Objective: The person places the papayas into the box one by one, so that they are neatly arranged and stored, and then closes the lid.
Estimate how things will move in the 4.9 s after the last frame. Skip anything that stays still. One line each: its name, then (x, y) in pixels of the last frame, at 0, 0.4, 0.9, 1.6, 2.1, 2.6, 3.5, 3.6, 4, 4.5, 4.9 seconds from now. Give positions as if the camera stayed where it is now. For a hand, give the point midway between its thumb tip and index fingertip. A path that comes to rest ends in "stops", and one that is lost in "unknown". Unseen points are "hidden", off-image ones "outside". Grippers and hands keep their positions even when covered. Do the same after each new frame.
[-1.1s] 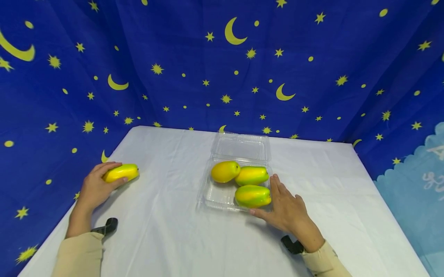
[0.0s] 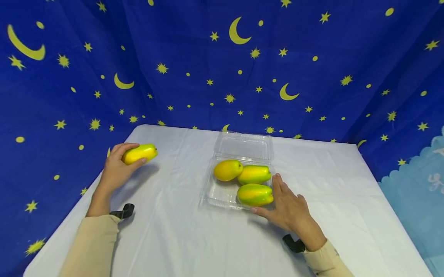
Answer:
yellow-green papaya: (140, 154) (155, 148) (175, 145) (198, 152) (212, 164) (223, 176) (228, 185) (228, 185) stops
left hand: (140, 152) (155, 146) (174, 145) (197, 153) (212, 165) (222, 176) (228, 186) stops

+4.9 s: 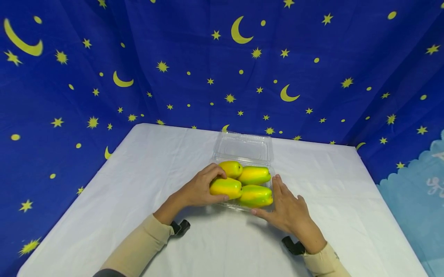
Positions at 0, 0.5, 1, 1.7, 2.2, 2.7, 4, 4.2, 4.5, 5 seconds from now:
left hand: (225, 189) (225, 188) (224, 178) (217, 151) (209, 141) (211, 143) (216, 154) (216, 154) (216, 153) (217, 150)

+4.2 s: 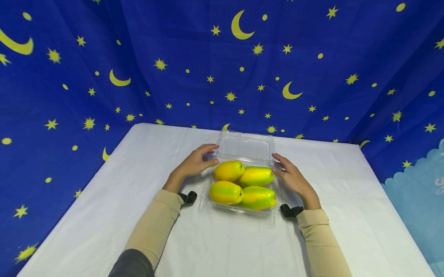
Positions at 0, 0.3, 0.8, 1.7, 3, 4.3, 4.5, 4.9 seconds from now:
clear plastic box's hinged lid: (245, 147) (246, 144) (247, 140) (248, 134) (248, 134) (248, 142) (248, 144) (248, 148)
left hand: (217, 154) (217, 153) (217, 150) (217, 144) (208, 133) (209, 138) (209, 140) (208, 146)
right hand: (271, 161) (271, 160) (271, 157) (275, 148) (284, 142) (288, 148) (289, 151) (287, 161)

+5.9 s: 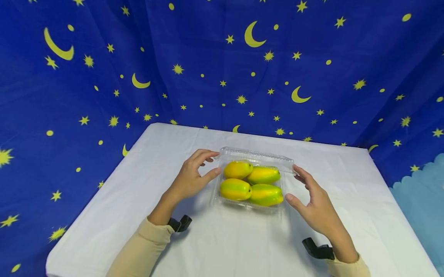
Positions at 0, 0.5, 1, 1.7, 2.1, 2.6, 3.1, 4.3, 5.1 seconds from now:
clear plastic box's hinged lid: (256, 159) (255, 164) (254, 170) (253, 177) stops
left hand: (218, 163) (218, 168) (218, 176) (216, 181) (216, 182) stops
right hand: (289, 180) (288, 184) (287, 189) (285, 195) (285, 195) (286, 197) stops

